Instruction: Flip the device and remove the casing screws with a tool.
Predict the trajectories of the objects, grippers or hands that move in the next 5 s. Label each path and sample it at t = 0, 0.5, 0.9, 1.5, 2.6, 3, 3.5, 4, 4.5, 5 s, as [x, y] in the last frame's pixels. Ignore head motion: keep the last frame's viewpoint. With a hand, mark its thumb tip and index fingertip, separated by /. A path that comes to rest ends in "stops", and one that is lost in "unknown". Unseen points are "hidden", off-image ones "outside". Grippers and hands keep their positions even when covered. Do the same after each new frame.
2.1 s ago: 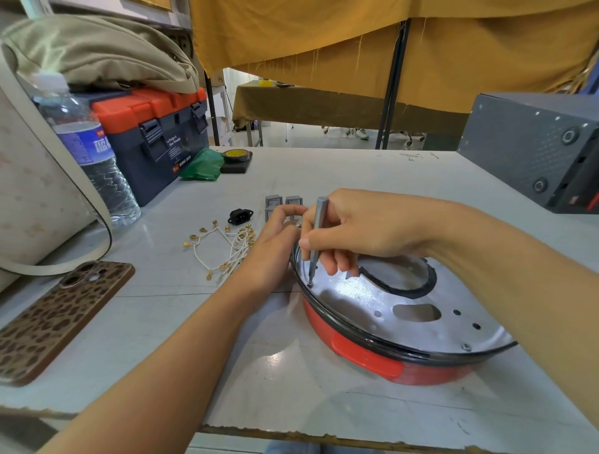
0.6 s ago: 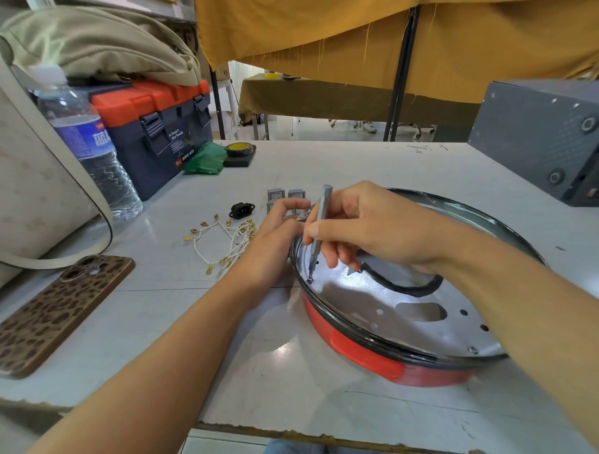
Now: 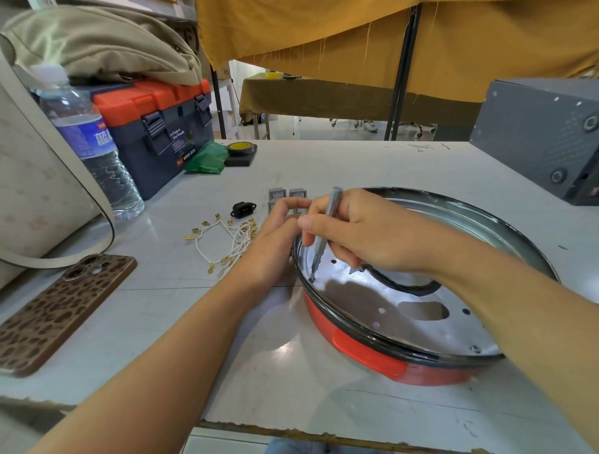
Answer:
slim silver screwdriver: [325, 232] [318, 229] [320, 231] [320, 228] [323, 231] [334, 232] [336, 235] [330, 233] [333, 234] [341, 204]
left hand: [311, 214]/[317, 205] [306, 216]/[317, 205] [308, 212]/[317, 209] [307, 220]/[316, 205] [303, 263]/[308, 276] [303, 267]/[303, 274] [300, 272]/[310, 279] [301, 272]/[306, 276] [304, 274]/[308, 273] [312, 263]/[311, 270]
right hand: [298, 215]/[310, 247] [303, 228]/[304, 237] [292, 217]/[306, 245] [306, 227]/[307, 239] [312, 232]/[314, 242] [304, 218]/[321, 252] [319, 235]/[321, 258] [310, 226]/[318, 249] [316, 235]/[317, 256] [322, 194]/[323, 218]

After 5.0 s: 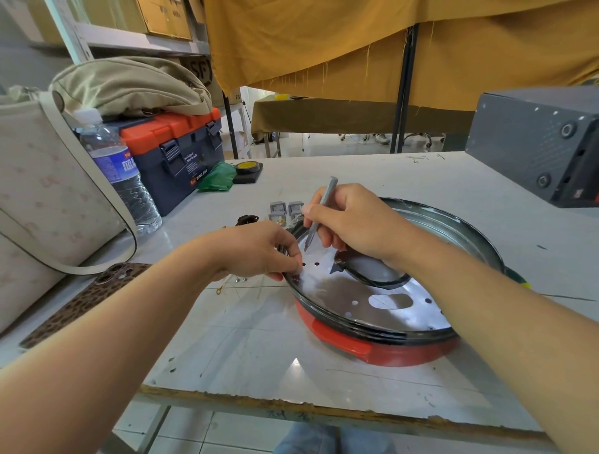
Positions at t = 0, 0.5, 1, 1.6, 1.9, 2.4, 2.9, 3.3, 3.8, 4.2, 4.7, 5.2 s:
slim silver screwdriver: [320, 212] [320, 208] [324, 247] [326, 246] [329, 241] [348, 231] [342, 262] [336, 256] [328, 212] [313, 234] [315, 243] [304, 244]
round metal plate with black rim: [395, 269] [395, 269] [395, 269] [395, 269] [395, 269] [376, 262] [383, 289] [388, 266] [388, 284] [394, 280] stops
red plastic ring casing: [385, 303] [385, 303] [385, 303] [385, 303] [385, 303] [370, 298] [377, 325] [379, 302] [388, 320] stops
small silver screw: [299, 271] [285, 242] [258, 267] hidden hidden hidden hidden hidden hidden hidden hidden hidden
left hand: [300, 264]/[300, 270] [286, 239]/[288, 242] [255, 264]/[262, 265] [249, 266]/[258, 270] [291, 245]/[289, 253] [278, 240]/[282, 242] [301, 222]/[303, 218] [297, 245]/[289, 222] [298, 234]/[310, 220] [301, 234]/[314, 223] [300, 237]/[313, 225] [303, 238]/[314, 228]
right hand: [303, 204]/[305, 224] [308, 210]/[310, 227] [308, 247]/[309, 256] [312, 245]/[311, 255] [311, 240]/[308, 253] [329, 236]/[323, 255] [320, 269]/[311, 279] [321, 258]/[316, 264] [314, 193]/[304, 228] [299, 231]/[303, 243] [300, 240]/[305, 251] [285, 247]/[295, 251]

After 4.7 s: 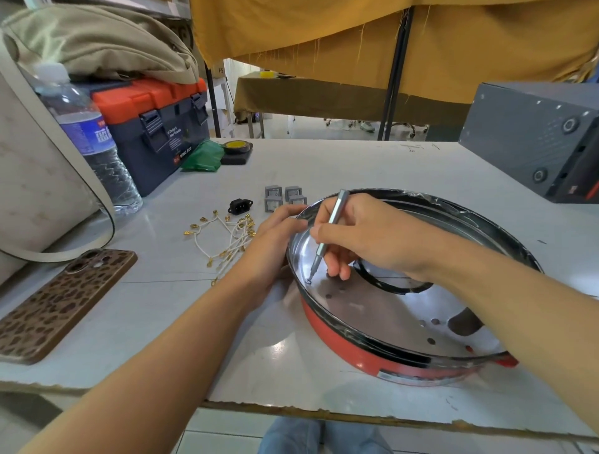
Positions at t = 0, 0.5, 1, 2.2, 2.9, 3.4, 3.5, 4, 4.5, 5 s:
right hand: [310, 230]/[318, 243] [296, 238]/[307, 242] [294, 224]/[324, 251] [290, 223]/[306, 255] [297, 225]/[316, 252] [314, 240]/[322, 255] [317, 243]/[323, 258] [304, 237]/[308, 258] [297, 222]/[300, 251] [309, 235]/[310, 254]

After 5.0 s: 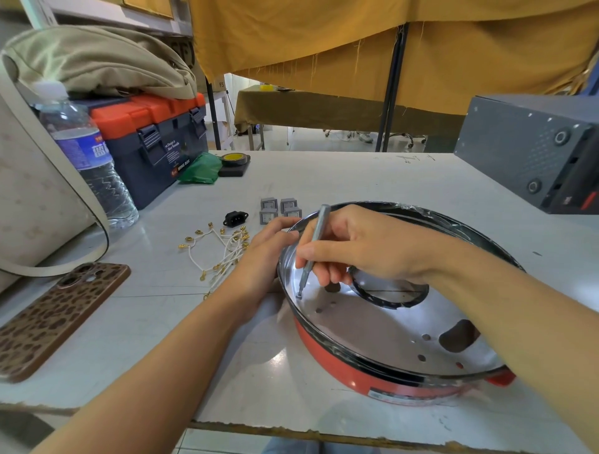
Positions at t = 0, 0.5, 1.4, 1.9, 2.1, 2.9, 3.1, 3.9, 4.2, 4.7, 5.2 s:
slim silver screwdriver: [314, 249] [309, 249] [316, 249] [317, 249] [314, 247] [313, 252] [321, 253] [325, 252] [328, 256] [327, 252] [327, 250]
round metal plate with black rim: [398, 290] [401, 291] [398, 290] [399, 291] [399, 291] [404, 288] [407, 290] stops
left hand: [297, 236]/[310, 226] [302, 231]/[313, 227] [301, 237]/[313, 227] [298, 237]/[312, 225] [304, 236]/[313, 228] [297, 272]/[303, 280] [295, 277]/[300, 289] [292, 284]/[299, 295] stops
right hand: [299, 250]/[300, 269] [282, 237]/[296, 270] [288, 240]/[302, 269] [300, 247]/[310, 265] [292, 241]/[301, 264] [300, 247]/[306, 265] [307, 252]/[311, 263] [299, 248]/[312, 269] [299, 239]/[310, 271] [297, 247]/[310, 267] [310, 256]/[312, 264]

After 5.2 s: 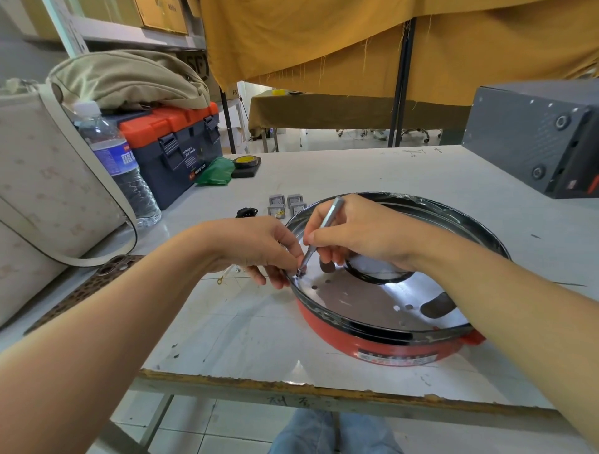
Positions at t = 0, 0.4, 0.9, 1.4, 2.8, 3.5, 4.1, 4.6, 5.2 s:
slim silver screwdriver: [321, 233] [322, 232] [320, 232] [322, 231] [330, 253] [333, 248] [383, 229] [455, 163] [437, 166]
round metal plate with black rim: [393, 265] [394, 264] [394, 265] [394, 264] [393, 264] [393, 264] [392, 261] [339, 173] [357, 156]
small silver screw: [301, 271] [302, 271] [301, 271] [302, 270] [244, 266] [247, 268] hidden hidden hidden
left hand: [292, 268]/[301, 274] [298, 273]/[300, 272] [300, 270]/[303, 267] [298, 271]/[303, 268] [232, 261]/[245, 264] [245, 244]/[240, 250] [290, 249]/[292, 251] [275, 188]/[268, 180] [325, 166]/[301, 161]
right hand: [306, 238]/[308, 246] [306, 238]/[306, 247] [304, 235]/[305, 246] [298, 226]/[305, 241] [304, 255]/[292, 263] [310, 246]/[298, 254] [356, 226]/[342, 237] [403, 167]/[405, 149] [409, 171]/[423, 160]

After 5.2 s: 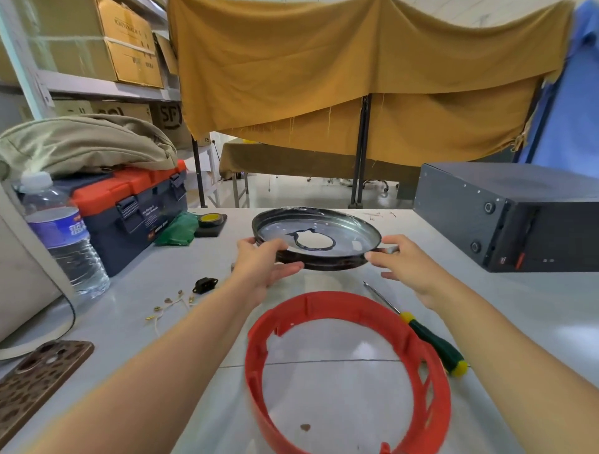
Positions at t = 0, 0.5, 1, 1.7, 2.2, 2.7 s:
slim silver screwdriver: [388, 250] [377, 260] [389, 262] [412, 277] [412, 308] [412, 311]
round metal plate with black rim: [316, 238] [316, 254] [317, 258] stops
red plastic ring casing: [346, 379] [346, 379] [346, 379] [321, 375] [323, 373] [327, 374]
left hand: [286, 245]/[264, 236] [299, 260]/[286, 264] [291, 274]/[284, 279] [279, 294]/[297, 290] [282, 293]/[297, 289] [263, 271]/[276, 270]
right hand: [363, 253]/[376, 241] [365, 268]/[369, 251] [364, 271]/[369, 258] [412, 282]/[408, 290] [412, 308]/[411, 310] [419, 294]/[414, 302]

